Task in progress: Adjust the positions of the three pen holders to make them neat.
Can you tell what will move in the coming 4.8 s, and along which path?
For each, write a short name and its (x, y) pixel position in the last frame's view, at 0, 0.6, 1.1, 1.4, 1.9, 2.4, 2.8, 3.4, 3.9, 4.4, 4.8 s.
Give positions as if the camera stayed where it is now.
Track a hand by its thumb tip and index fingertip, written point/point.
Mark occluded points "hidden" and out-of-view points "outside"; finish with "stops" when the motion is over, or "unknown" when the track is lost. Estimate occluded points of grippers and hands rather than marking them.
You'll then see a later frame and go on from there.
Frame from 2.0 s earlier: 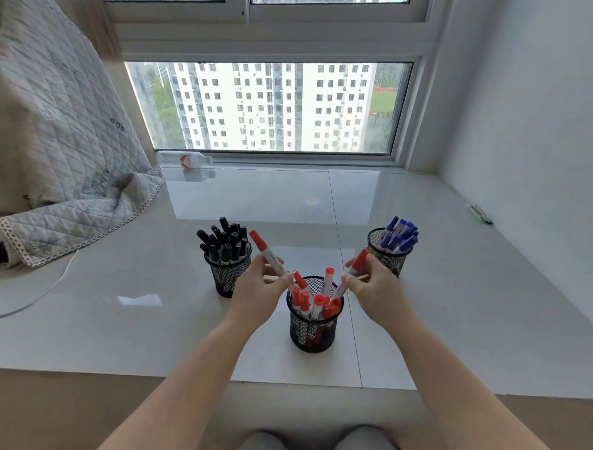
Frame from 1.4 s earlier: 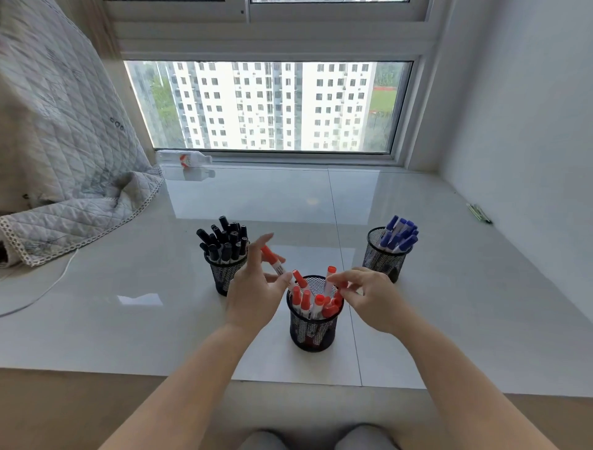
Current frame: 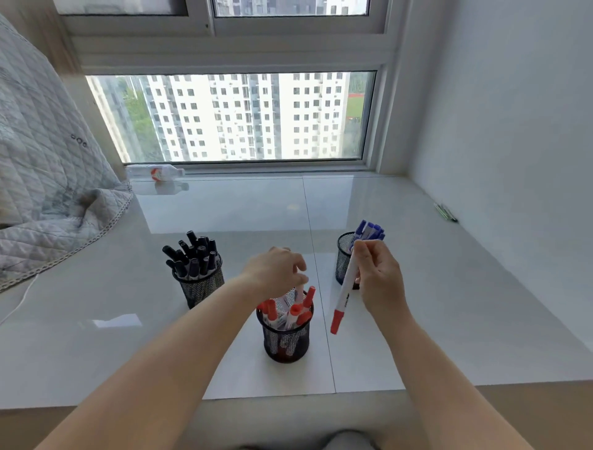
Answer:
red-capped white marker: (346, 289) (346, 273) (348, 242) (337, 249) (298, 283) (292, 307) (303, 304) hidden hidden hidden hidden
red-capped white marker: (299, 295) (285, 266) (247, 234) (218, 239) (234, 261) (250, 273) (256, 290) (276, 312) hidden hidden hidden
red-capped white marker: (292, 320) (292, 320) (292, 320) (292, 320) (292, 320) (292, 320) (292, 320) (292, 320) (292, 320) (294, 315) (319, 276)
left hand: (307, 272)/(305, 265) (295, 233)/(276, 236) (235, 247)/(242, 251) (251, 253)/(251, 246) (258, 266)/(256, 264) (256, 266)/(256, 269) (261, 277)/(250, 252) (272, 294)/(282, 292) (311, 356)/(264, 295) (310, 340)/(281, 312) (309, 343)/(283, 313)
right hand: (357, 241)/(351, 254) (374, 236)/(365, 249) (341, 251)/(337, 247) (308, 262)/(311, 255) (288, 287)/(288, 278) (292, 287)/(283, 285) (301, 296)/(293, 299) (301, 318)/(295, 313) (323, 302)/(318, 297) (284, 315)/(290, 298) (333, 249)/(332, 259)

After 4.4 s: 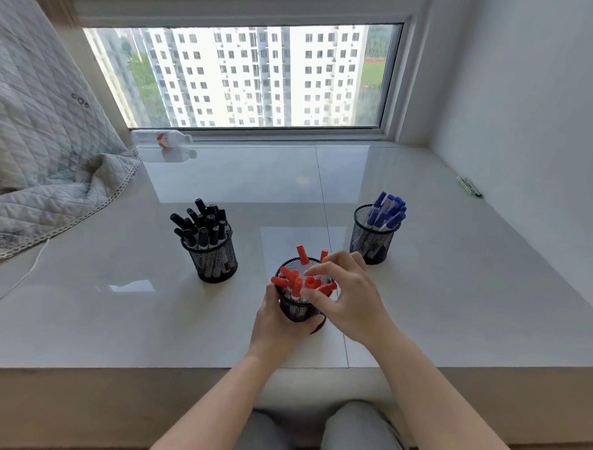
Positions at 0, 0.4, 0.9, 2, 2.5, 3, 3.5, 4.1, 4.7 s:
mesh pen holder with red markers: (301, 299) (304, 297) (303, 298) (303, 297) (303, 296) (283, 263) (277, 244) stops
mesh pen holder with blue markers: (372, 235) (372, 235) (372, 235) (372, 235) (372, 235) (372, 235) (368, 224) (358, 257) (335, 303)
red-capped white marker: (309, 289) (338, 249) (368, 244) (323, 286) (298, 230) stops
left hand: (323, 315)/(294, 285) (322, 318)/(295, 286) (324, 317)/(294, 283) (323, 319)/(295, 283) (321, 316)/(293, 283) (299, 283)/(271, 260) (289, 262)/(262, 245) (284, 270)/(250, 249) (308, 285)/(308, 272)
right hand: (298, 289)/(304, 272) (354, 221)/(351, 232) (339, 253)/(341, 241) (330, 261)/(321, 257) (330, 266)/(325, 253) (362, 245)/(401, 234) (350, 238)/(384, 225) (337, 276)/(367, 258) (312, 324)/(336, 284)

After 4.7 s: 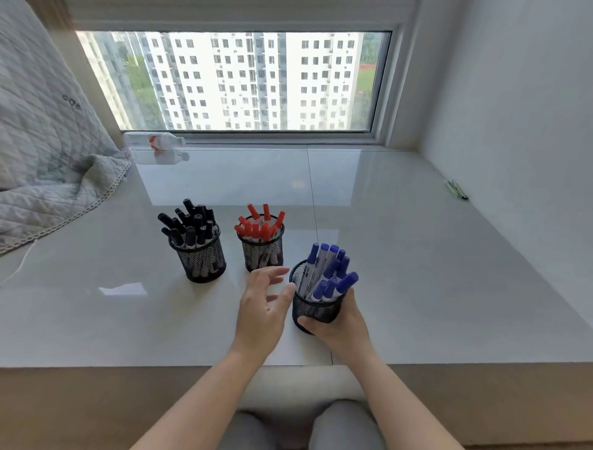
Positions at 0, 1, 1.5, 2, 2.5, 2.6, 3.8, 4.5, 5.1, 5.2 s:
blue-capped white marker: (318, 266) (318, 269) (319, 254) (287, 197) (297, 209) (294, 207) (289, 244) (294, 269) (299, 282) (299, 282)
blue-capped white marker: (328, 265) (329, 265) (345, 241) (370, 186) (389, 200) (376, 203) (317, 261) (313, 263) hidden hidden
left hand: (292, 283)/(292, 270) (329, 244)/(329, 242) (327, 233)/(321, 229) (255, 188)/(257, 196) (303, 223)/(306, 219) (307, 225)/(310, 220) (297, 241)/(298, 245) (299, 252)/(295, 234) (290, 274)/(288, 252) (279, 281)/(271, 256)
right hand: (297, 322)/(321, 282) (328, 250)/(333, 256) (353, 211)/(352, 223) (401, 190)/(393, 197) (356, 205)/(355, 203) (350, 210)/(343, 213) (334, 246)/(324, 241) (294, 308)/(329, 256) (290, 312)/(321, 276) (291, 309)/(321, 277)

